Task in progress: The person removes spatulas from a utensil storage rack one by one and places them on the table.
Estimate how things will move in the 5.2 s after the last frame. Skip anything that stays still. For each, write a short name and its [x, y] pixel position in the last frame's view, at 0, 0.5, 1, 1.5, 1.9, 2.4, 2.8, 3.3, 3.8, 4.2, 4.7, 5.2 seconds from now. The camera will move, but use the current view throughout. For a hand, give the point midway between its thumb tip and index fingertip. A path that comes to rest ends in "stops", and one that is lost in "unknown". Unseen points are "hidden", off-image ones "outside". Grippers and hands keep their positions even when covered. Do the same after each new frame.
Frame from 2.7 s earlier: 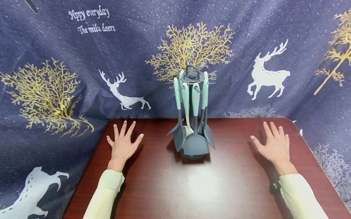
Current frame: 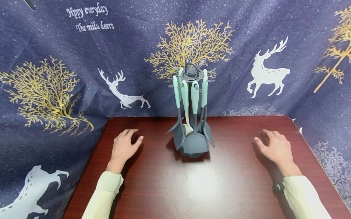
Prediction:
left hand: [138, 133] [140, 132] [142, 131] [143, 129] [145, 127] [146, 126] [149, 125] [150, 124] [153, 122] [155, 120] [157, 119] [160, 118]
right hand: [260, 134] [260, 131] [258, 127] [255, 123] [255, 119] [253, 117] [252, 115] [250, 114] [248, 111] [245, 107] [243, 102] [241, 98]

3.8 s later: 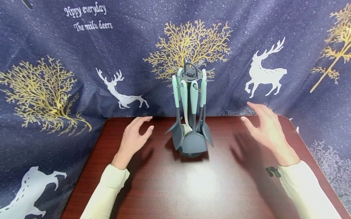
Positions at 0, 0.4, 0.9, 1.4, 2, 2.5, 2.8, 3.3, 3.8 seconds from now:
left hand: [151, 122] [153, 120] [156, 118] [158, 118] [162, 116] [163, 116] [165, 115] [167, 114] [169, 113]
right hand: [246, 110] [243, 107] [241, 102] [239, 97] [236, 94] [234, 91] [233, 88] [232, 85] [232, 82]

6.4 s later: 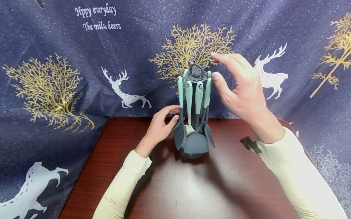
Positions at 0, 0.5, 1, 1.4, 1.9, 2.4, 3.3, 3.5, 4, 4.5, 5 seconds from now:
gray spatula with mint green handle: [185, 102] [185, 102] [185, 102] [185, 102] [185, 102] [184, 103] [182, 101] [181, 101] [178, 101] [174, 102] [170, 103]
left hand: [179, 111] [180, 111] [182, 111] [181, 110] [180, 110] [180, 109] [179, 107] [178, 107] [176, 107] [174, 107] [170, 108]
right hand: [213, 62] [206, 61] [201, 61] [198, 63] stops

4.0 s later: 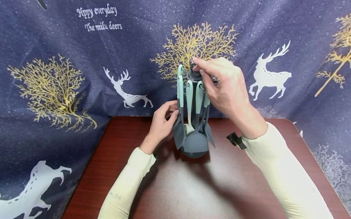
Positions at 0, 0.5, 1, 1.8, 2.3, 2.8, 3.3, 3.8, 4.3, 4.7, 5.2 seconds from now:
gray spatula with mint green handle: [179, 100] [175, 101] [171, 103] [166, 107] [163, 111] [160, 117] [156, 122] [150, 127] [144, 132] [137, 137] [126, 141]
left hand: [178, 106] [175, 107] [172, 108] [165, 111] [163, 114] [159, 118] [155, 122] [149, 127] [143, 131] [136, 135] [126, 139]

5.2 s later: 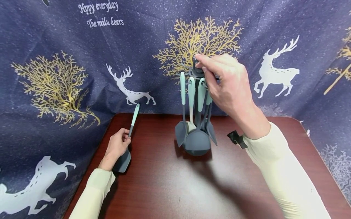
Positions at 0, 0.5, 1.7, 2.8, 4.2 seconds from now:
gray spatula with mint green handle: [129, 137] [122, 141] [120, 145] stops
left hand: [128, 136] [121, 140] [119, 143] [118, 144] [119, 140]

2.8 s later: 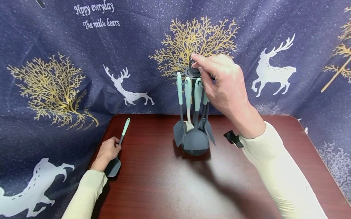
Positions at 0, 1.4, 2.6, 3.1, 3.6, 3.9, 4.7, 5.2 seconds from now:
left hand: [117, 145] [117, 141] [129, 130] [134, 125] [143, 123] [149, 122] [165, 117] [171, 116]

